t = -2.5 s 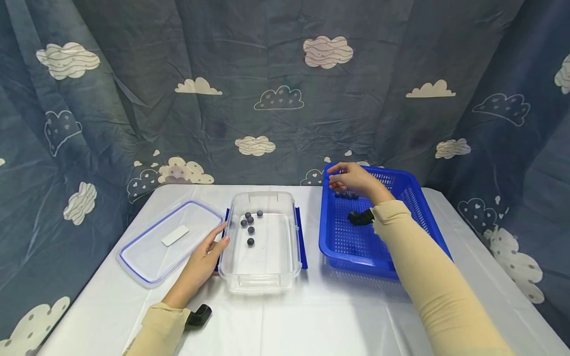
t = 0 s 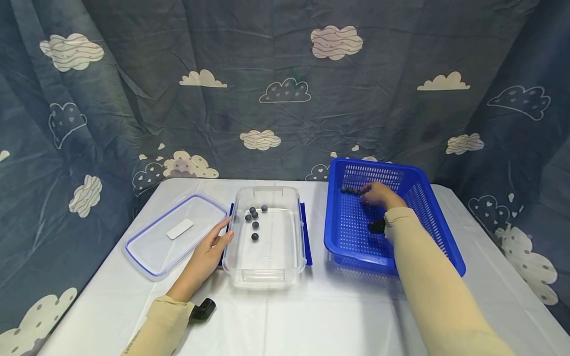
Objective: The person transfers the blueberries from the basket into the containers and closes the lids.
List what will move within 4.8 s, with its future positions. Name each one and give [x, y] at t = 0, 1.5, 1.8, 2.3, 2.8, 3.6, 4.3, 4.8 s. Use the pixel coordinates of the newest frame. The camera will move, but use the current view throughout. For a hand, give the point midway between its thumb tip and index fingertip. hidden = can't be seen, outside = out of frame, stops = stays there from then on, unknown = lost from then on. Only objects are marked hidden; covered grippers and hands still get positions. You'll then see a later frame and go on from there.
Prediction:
blueberry: [361, 192] [361, 191] [360, 189] [357, 185] [353, 184] [337, 182] [320, 186] [309, 188]
right hand: [370, 196] [369, 193] [368, 189] [365, 186] [361, 185] [344, 182] [327, 185] [317, 187]

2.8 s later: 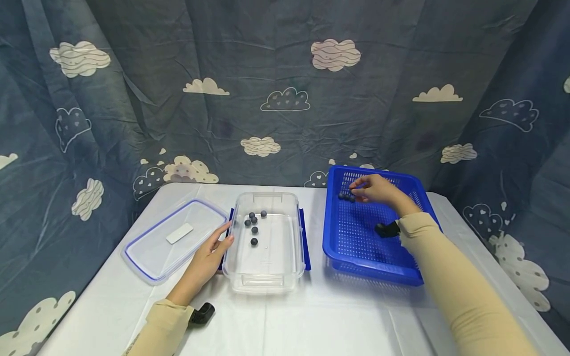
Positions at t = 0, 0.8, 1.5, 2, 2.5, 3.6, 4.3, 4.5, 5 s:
blueberry: [351, 190] [335, 188] [319, 192] [308, 194] [291, 199] [265, 212] [261, 230] stops
right hand: [358, 191] [343, 188] [326, 191] [316, 193] [299, 198] [273, 210] [277, 207] [281, 204] [297, 192]

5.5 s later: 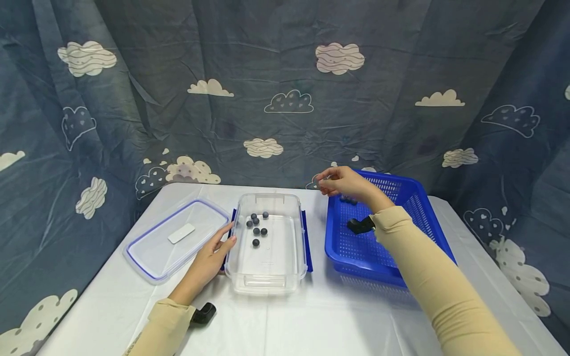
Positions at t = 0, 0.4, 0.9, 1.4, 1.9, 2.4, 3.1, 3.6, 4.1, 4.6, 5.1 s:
blueberry: [354, 203] [354, 203] [354, 203] [354, 203] [354, 203] [352, 200] [352, 200] [351, 199] [351, 200] [350, 197] [347, 192]
right hand: [325, 182] [348, 182] [359, 194] [359, 199] [358, 201] [358, 203] [358, 204] [357, 205] [359, 204] [359, 201] [355, 195]

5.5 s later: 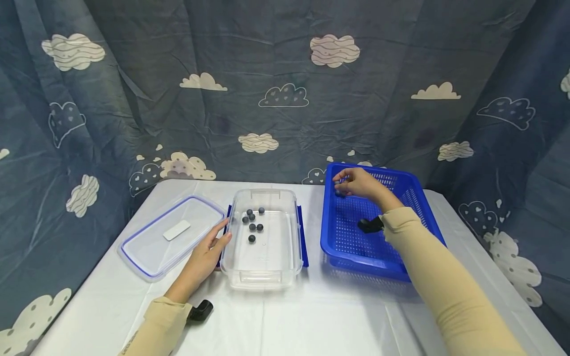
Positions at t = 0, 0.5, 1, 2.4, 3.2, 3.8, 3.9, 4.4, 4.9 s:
blueberry: [336, 182] [327, 178] [311, 179] [265, 199] [254, 221] stops
right hand: [342, 185] [332, 181] [317, 182] [274, 197] [272, 198] [288, 183] [292, 180] [318, 173] [337, 173]

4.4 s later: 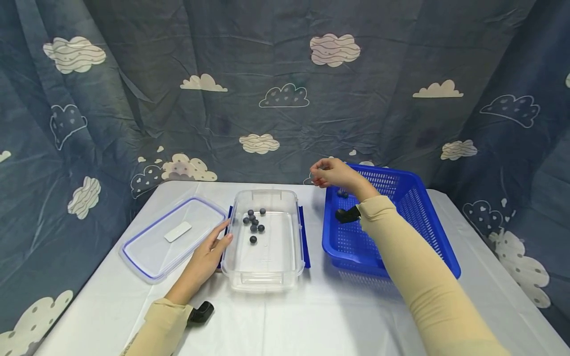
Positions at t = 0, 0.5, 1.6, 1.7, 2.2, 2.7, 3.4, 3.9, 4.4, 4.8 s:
right hand: [319, 173] [339, 173] [355, 197] [355, 197] [353, 197] [355, 198] [348, 201] [345, 203] [346, 197] [348, 191]

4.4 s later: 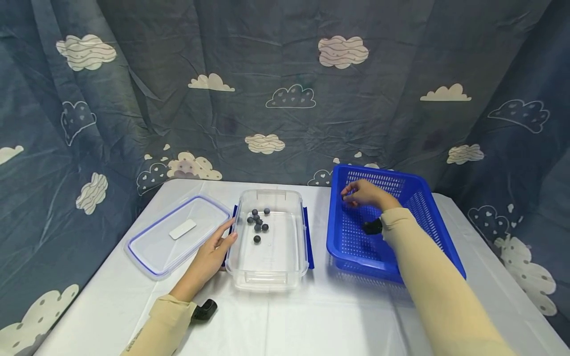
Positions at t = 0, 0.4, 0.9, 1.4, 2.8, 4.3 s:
blueberry: [345, 197] [346, 191] [347, 187] [341, 184] [292, 197] [263, 218]
right hand: [351, 199] [353, 193] [354, 189] [348, 186] [300, 198] [279, 206]

